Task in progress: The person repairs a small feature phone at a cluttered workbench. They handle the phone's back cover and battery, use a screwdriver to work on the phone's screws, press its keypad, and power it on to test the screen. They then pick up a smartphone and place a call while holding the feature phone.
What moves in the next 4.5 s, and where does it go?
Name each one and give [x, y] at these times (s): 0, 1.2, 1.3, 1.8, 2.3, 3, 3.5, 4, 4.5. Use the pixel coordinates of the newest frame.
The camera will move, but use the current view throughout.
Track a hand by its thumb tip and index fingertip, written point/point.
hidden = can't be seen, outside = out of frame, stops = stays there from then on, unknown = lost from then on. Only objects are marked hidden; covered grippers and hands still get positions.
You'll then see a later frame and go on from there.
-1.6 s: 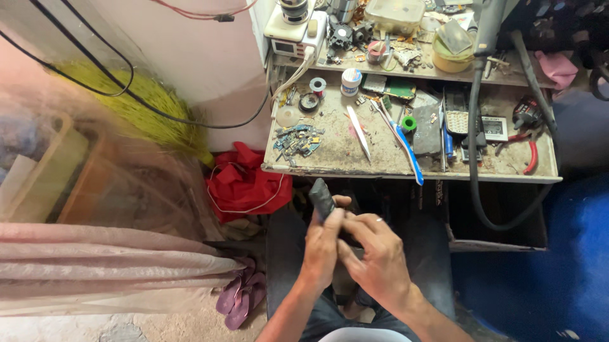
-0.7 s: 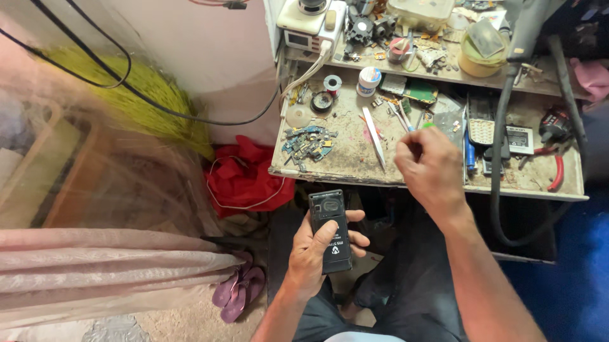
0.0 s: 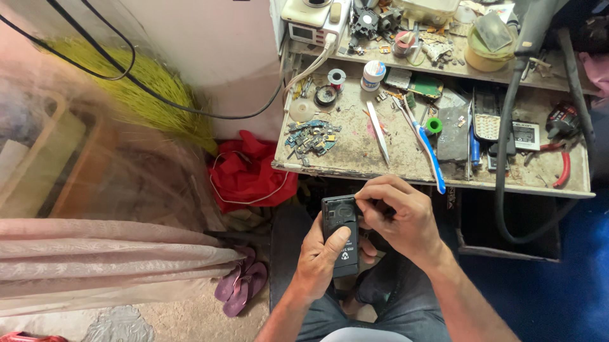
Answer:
black feature phone: [341, 236] [348, 235] [349, 234] [353, 227] [348, 224] [346, 225] [349, 224] [351, 226] [351, 229]
gray precision screwdriver: [469, 155] [469, 155] [469, 155] [469, 155] [469, 155] [467, 140] [517, 117] [447, 206] [420, 215]
left hand: [344, 229]/[351, 213] [349, 227]/[361, 212] [349, 225]/[362, 210] [353, 217]/[364, 204] [351, 214]/[360, 204] [349, 216]/[357, 205] [352, 216]/[359, 189] [355, 220]/[353, 183] [356, 223]/[353, 185]
right hand: [361, 202]/[362, 194] [375, 203]/[369, 197] [376, 203]/[370, 195] [399, 190]/[391, 183] [442, 161]/[463, 144] [446, 165]/[460, 160] [514, 123]/[518, 117] [447, 210]/[449, 192] [415, 217]/[415, 202]

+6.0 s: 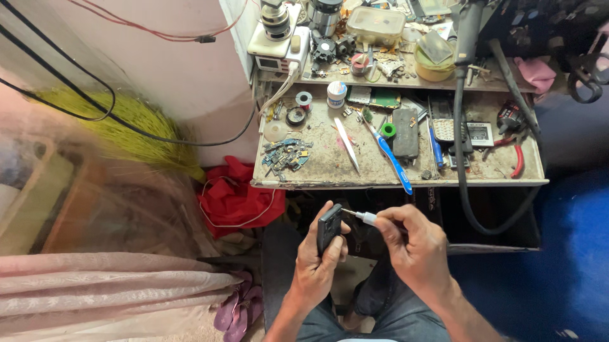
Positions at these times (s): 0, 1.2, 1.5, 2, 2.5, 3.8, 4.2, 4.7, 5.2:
black feature phone: [329, 229] [321, 231] [320, 241] [318, 236] [335, 224] [327, 231] [329, 230] stops
gray precision screwdriver: [373, 220] [379, 195] [398, 156] [400, 157] [374, 212] [371, 220] [352, 218] stops
left hand: [337, 241]/[328, 204] [329, 236]/[321, 204] [321, 234]/[324, 219] [317, 226]/[313, 204] [334, 214]/[340, 199] [331, 223]/[315, 190] [336, 228]/[312, 194] [338, 231]/[322, 201] [339, 230]/[323, 201]
right hand: [374, 222]/[384, 212] [383, 202]/[385, 189] [389, 154]/[392, 145] [391, 155]/[396, 147] [372, 217]/[373, 204] [370, 227]/[367, 213] [354, 228]/[351, 211] stops

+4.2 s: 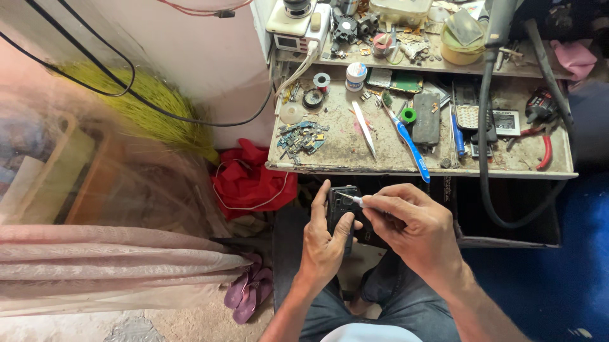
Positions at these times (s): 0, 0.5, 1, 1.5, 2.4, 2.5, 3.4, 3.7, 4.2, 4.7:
black feature phone: [343, 217] [344, 214] [345, 213] [347, 212] [344, 209] [343, 209] [336, 213] [332, 218] [338, 211] [360, 163]
gray precision screwdriver: [367, 204] [367, 203] [367, 204] [372, 211] [372, 211] [371, 210] [414, 148] [403, 141] [417, 136] [407, 143]
left hand: [350, 215]/[326, 180] [352, 217]/[337, 187] [353, 217]/[338, 187] [351, 220]/[338, 187] [348, 220]/[338, 187] [348, 218]/[337, 186] [343, 215]/[330, 187] [339, 217]/[327, 193] [345, 208]/[325, 174] [370, 146]/[373, 133]
right hand: [369, 215]/[367, 198] [368, 214]/[365, 198] [368, 216]/[365, 200] [367, 216]/[374, 199] [366, 216]/[374, 182] [366, 210]/[373, 182] [404, 148]/[413, 142] [388, 141]/[395, 133] [406, 135]/[412, 129] [405, 142]/[406, 137]

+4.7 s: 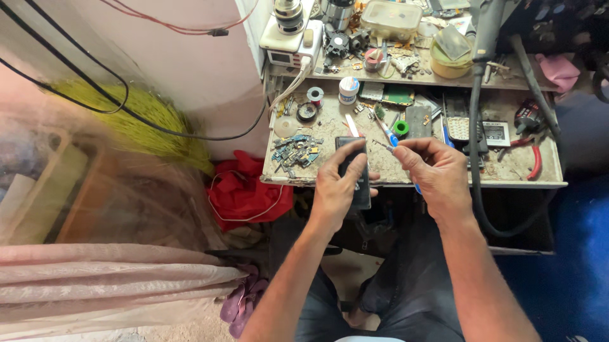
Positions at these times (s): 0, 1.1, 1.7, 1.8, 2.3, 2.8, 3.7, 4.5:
black feature phone: [354, 173] [356, 154] [345, 155] [340, 141] [351, 131] [333, 166] stops
gray precision screwdriver: [400, 153] [401, 149] [402, 153] [406, 152] [430, 156] [379, 213] [371, 215] [371, 217]
left hand: [364, 157]/[366, 144] [368, 141]/[373, 142] [362, 146]/[364, 142] [361, 149]/[360, 142] [356, 147]/[352, 109] [336, 165]/[322, 122] [335, 169]/[320, 122] [340, 170]/[321, 123]
right hand: [398, 152]/[399, 147] [398, 151]/[400, 145] [398, 155]/[401, 148] [402, 154]/[404, 147] [423, 156]/[426, 150] [385, 208]/[379, 204] [374, 210]/[369, 206] [365, 216]/[366, 206]

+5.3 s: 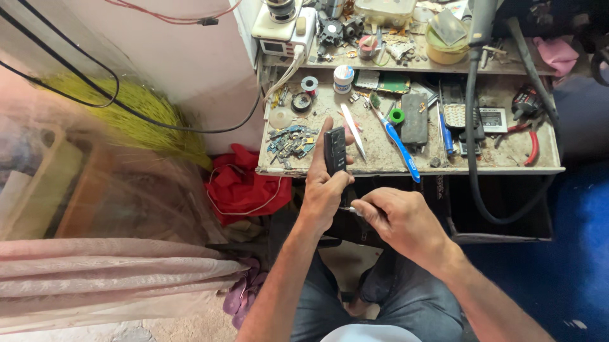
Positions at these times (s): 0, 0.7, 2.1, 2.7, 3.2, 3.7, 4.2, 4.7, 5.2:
black feature phone: [336, 160] [333, 155] [323, 155] [324, 173] [326, 174] [337, 175] [335, 180] [328, 177] [321, 176]
gray precision screwdriver: [358, 211] [363, 211] [382, 181] [402, 150] [403, 150] [400, 174] [394, 179] [400, 183] [381, 210]
left hand: [344, 177]/[327, 120] [341, 173]/[325, 116] [334, 175]/[321, 124] [333, 175]/[328, 140] [333, 162]/[331, 144] [352, 164]/[331, 131] [353, 166]/[330, 135] [329, 154]/[319, 130] [323, 160]/[314, 122]
right hand: [352, 216]/[359, 198] [348, 216]/[350, 196] [376, 190]/[382, 178] [386, 151]/[396, 141] [388, 151]/[398, 141] [386, 182]/[391, 164] [382, 188]/[385, 171] [394, 191]/[398, 177] [371, 216]/[374, 203]

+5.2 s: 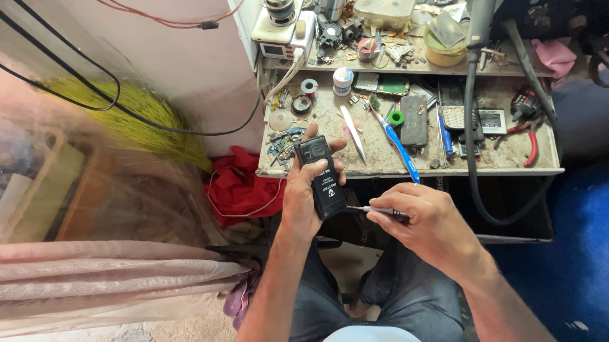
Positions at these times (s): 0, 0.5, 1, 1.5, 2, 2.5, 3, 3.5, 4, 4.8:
black feature phone: [321, 178] [324, 179] [324, 180] [322, 175] [326, 173] [327, 174] [316, 176] [316, 184] [331, 185] [344, 190]
gray precision screwdriver: [381, 212] [375, 211] [365, 212] [363, 209] [368, 209] [367, 207] [381, 186] [393, 152] [405, 160] [382, 176]
left hand: [322, 162]/[313, 124] [328, 166]/[316, 125] [333, 170]/[319, 126] [333, 168]/[318, 122] [338, 167]/[324, 120] [338, 166]/[326, 121] [317, 162]/[305, 127] [317, 168]/[321, 150] [333, 162]/[322, 134] [346, 164]/[357, 158]
right hand: [370, 218]/[374, 204] [363, 218]/[368, 203] [358, 211]/[365, 203] [357, 214]/[362, 188] [360, 211]/[361, 178] [359, 209]/[362, 184] [377, 196]/[385, 180] [383, 154]/[389, 143] [394, 162]/[400, 153] [376, 182]/[378, 169]

